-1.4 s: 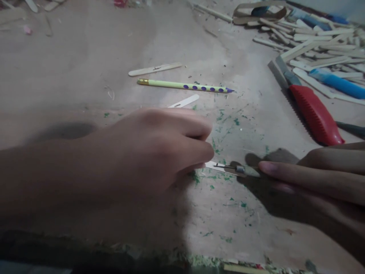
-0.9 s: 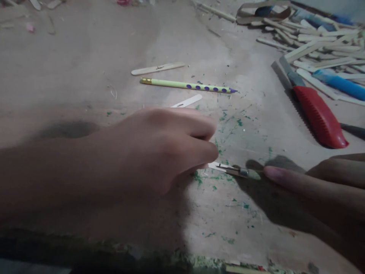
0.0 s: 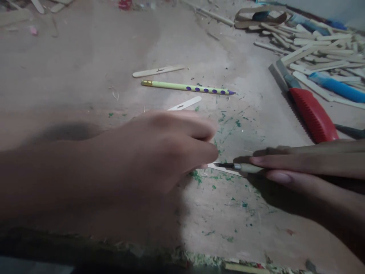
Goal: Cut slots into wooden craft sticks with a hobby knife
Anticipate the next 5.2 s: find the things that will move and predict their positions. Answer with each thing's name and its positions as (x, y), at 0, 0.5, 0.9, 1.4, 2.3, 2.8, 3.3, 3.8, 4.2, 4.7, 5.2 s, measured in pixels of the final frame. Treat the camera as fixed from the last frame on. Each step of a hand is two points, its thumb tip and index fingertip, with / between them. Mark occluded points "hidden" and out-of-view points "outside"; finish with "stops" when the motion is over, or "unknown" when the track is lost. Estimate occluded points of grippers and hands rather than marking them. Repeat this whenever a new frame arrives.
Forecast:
hobby carving knife with wooden handle: (257, 169) (262, 167) (260, 169) (261, 168) (261, 170) (261, 171) (260, 171) (259, 168) (265, 166) (262, 170) (257, 168)
left hand: (189, 146)/(185, 172) (194, 152)/(195, 170) (194, 147)/(183, 173) (192, 145)/(181, 175) (195, 145)/(182, 174) (187, 149)/(180, 174) (189, 150)/(178, 172) (186, 151)/(178, 173) stops
right hand: (267, 168)/(248, 160) (259, 161)/(246, 154) (281, 171)/(252, 161) (257, 164)/(246, 159) (258, 168)/(243, 167) (262, 177)/(248, 166) (259, 180)/(240, 163) (256, 174)/(235, 163) (264, 177)/(252, 158) (262, 184)/(250, 156) (249, 171)/(231, 168)

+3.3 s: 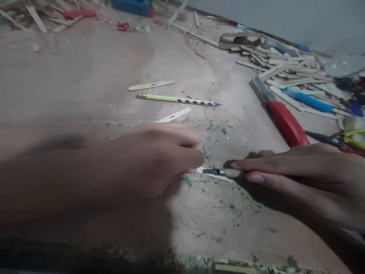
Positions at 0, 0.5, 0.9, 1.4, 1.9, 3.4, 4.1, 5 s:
left hand: (181, 157)/(171, 178) (179, 158)/(171, 178) (176, 159)/(172, 179) (178, 160)/(170, 178) (178, 159)/(170, 179) (180, 151)/(172, 177) (190, 155)/(177, 176) (181, 154)/(172, 180)
right hand: (243, 183)/(224, 168) (240, 177)/(221, 168) (247, 181)/(234, 164) (246, 186)/(230, 162) (234, 175)/(220, 173) unknown

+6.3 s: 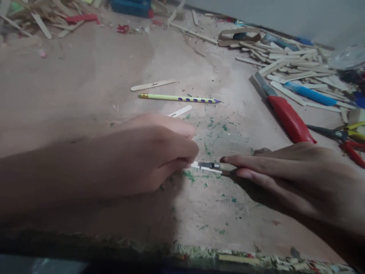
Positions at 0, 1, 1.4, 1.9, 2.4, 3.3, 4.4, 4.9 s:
wooden craft stick: (198, 165) (197, 166) (199, 166) (198, 166) (198, 166) (198, 165) (197, 158) (203, 159)
left hand: (179, 150)/(173, 175) (175, 151)/(176, 175) (176, 152)/(175, 177) (179, 150)/(178, 175) (177, 151)/(177, 176) (180, 153)/(175, 174) (184, 154)/(178, 170) (179, 160)/(179, 171)
right hand: (237, 172)/(209, 178) (245, 177)/(218, 168) (246, 176)/(216, 161) (239, 175)/(216, 172) (242, 171)/(222, 164) (236, 166)/(219, 162) unknown

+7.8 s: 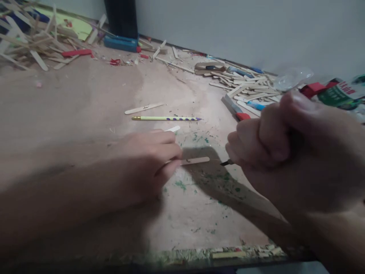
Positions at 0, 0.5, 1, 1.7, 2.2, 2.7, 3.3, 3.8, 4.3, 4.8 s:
hobby carving knife with wooden handle: (268, 148) (247, 153) (242, 152) (241, 156) (220, 170) (217, 171) (217, 169) (217, 169) (218, 170) hidden
wooden craft stick: (186, 161) (188, 166) (188, 159) (189, 169) stops
left hand: (172, 154)/(168, 170) (174, 159)/(175, 174) (181, 167)/(186, 189) (175, 161)/(172, 180) (175, 160)/(177, 179) (172, 160)/(178, 180) (174, 161)/(177, 180) (174, 161)/(174, 180) (170, 160)/(172, 180) (170, 161)/(171, 180)
right hand: (236, 83)/(280, 161) (261, 115)/(235, 134) (231, 143)/(225, 158) (241, 155)/(223, 159) (229, 176)/(205, 169) (225, 177)/(198, 174) (218, 170)/(201, 171) (215, 169)/(203, 170) (223, 172)/(202, 168) unknown

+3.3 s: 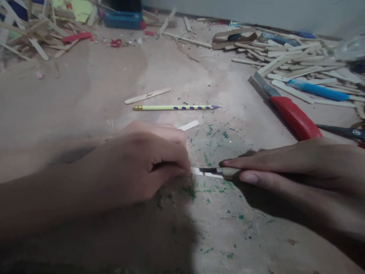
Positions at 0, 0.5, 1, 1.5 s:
left hand: (180, 160)/(183, 183) (180, 160)/(180, 183) (175, 159)/(177, 183) (175, 159)/(175, 183)
right hand: (239, 174)/(214, 174) (235, 173)/(217, 173) (246, 177)/(216, 171) unknown

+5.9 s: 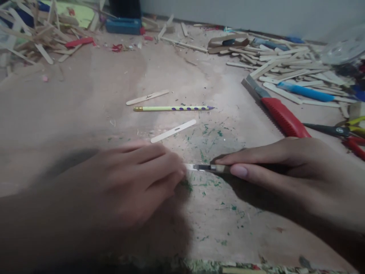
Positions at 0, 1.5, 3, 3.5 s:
left hand: (169, 190)/(174, 185) (163, 192)/(164, 197) unknown
right hand: (233, 166)/(215, 169) (234, 176)/(213, 172) (233, 175)/(207, 173) (234, 174)/(211, 175)

